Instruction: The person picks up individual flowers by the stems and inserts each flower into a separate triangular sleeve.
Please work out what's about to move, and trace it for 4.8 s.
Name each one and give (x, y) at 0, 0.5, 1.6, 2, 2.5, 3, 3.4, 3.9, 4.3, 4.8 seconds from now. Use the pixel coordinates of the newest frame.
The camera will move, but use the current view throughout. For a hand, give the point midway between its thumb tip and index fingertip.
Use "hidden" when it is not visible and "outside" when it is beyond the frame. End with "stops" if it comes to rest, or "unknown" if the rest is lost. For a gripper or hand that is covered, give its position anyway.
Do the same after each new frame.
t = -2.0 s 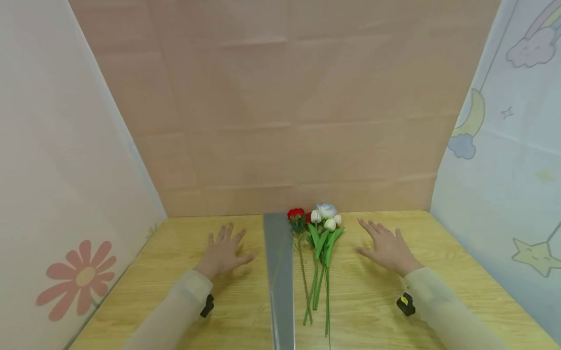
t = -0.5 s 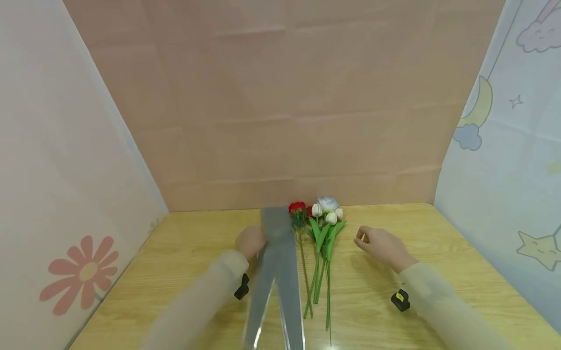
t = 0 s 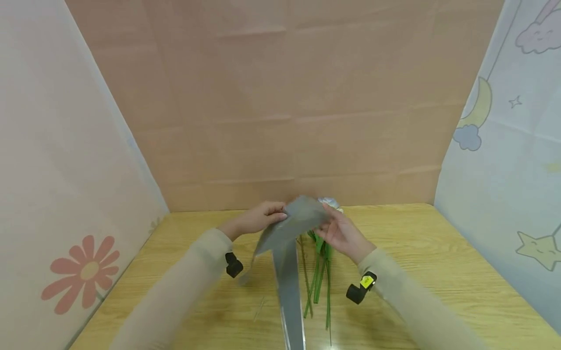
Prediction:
gray translucent triangular sleeve: (279, 231) (284, 235) (307, 244) (306, 238) (296, 238) (296, 236) (296, 242) (294, 241) (293, 240) (291, 236)
left hand: (289, 221) (280, 227) (309, 243) (313, 238) (303, 241) (304, 240) (302, 244) (297, 243) (298, 242) (298, 238)
right hand: (326, 207) (336, 224) (344, 213) (344, 209) (350, 224) (347, 228) (346, 230) (341, 231) (337, 223) (336, 214)

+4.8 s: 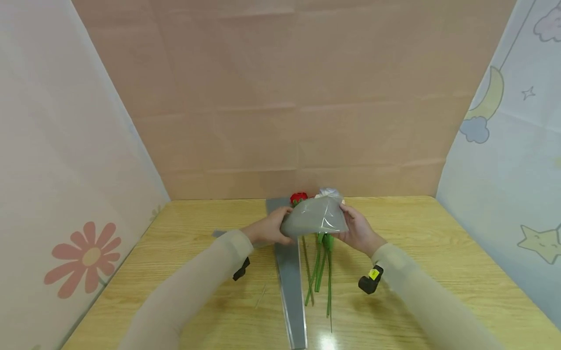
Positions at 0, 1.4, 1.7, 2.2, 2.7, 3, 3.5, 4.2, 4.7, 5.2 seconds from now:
white tulip with green leaves: (322, 242) (322, 242) (322, 242) (322, 242) (322, 242) (322, 242) (322, 242) (322, 242) (317, 234) (321, 231)
right hand: (338, 204) (330, 218) (329, 215) (331, 220) (333, 225) (334, 225) (341, 217) (337, 246) (325, 253) (329, 239)

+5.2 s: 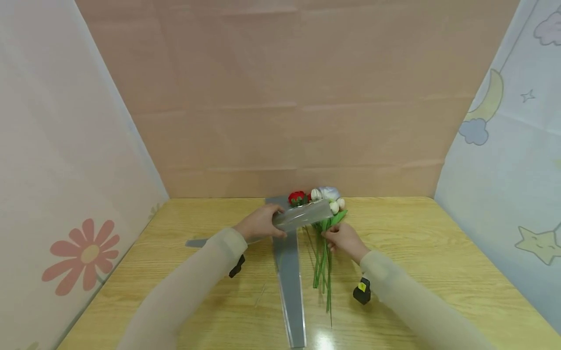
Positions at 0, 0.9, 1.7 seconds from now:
white tulip with green leaves: (323, 231) (390, 173) (396, 169)
right hand: (329, 239) (386, 181) (392, 173)

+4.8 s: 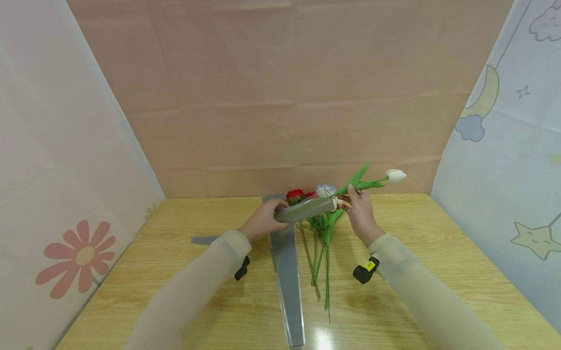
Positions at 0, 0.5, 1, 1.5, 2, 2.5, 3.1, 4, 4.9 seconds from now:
gray translucent triangular sleeve: (285, 214) (283, 214) (283, 212) (284, 211) (287, 210) (289, 209) (289, 209) (286, 215) (293, 194)
white tulip with green leaves: (345, 191) (339, 194) (340, 193) (339, 192) (332, 195) (318, 201) (312, 202) (307, 204) (301, 166)
left hand: (294, 218) (293, 219) (293, 215) (294, 213) (296, 213) (299, 212) (297, 212) (291, 205) (290, 165)
right hand: (356, 182) (365, 183) (370, 181) (370, 181) (361, 184) (346, 195) (335, 196) (332, 198) (336, 127)

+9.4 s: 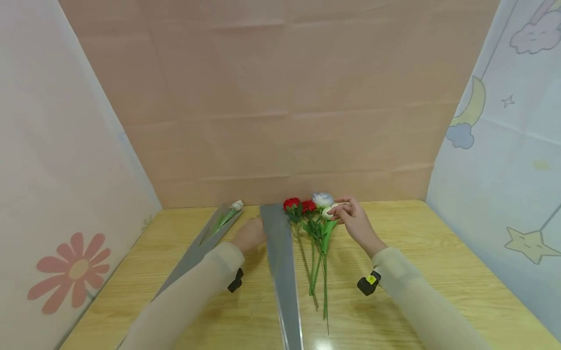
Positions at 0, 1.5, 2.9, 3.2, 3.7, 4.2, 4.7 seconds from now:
gray translucent triangular sleeve: (281, 265) (285, 208) (286, 240) (299, 232) (292, 229) (295, 233) (294, 229)
left hand: (265, 234) (294, 194) (251, 236) (303, 235) (297, 229) (303, 235) (305, 231)
right hand: (340, 205) (308, 224) (346, 216) (332, 215) (342, 214) (328, 215) (327, 212)

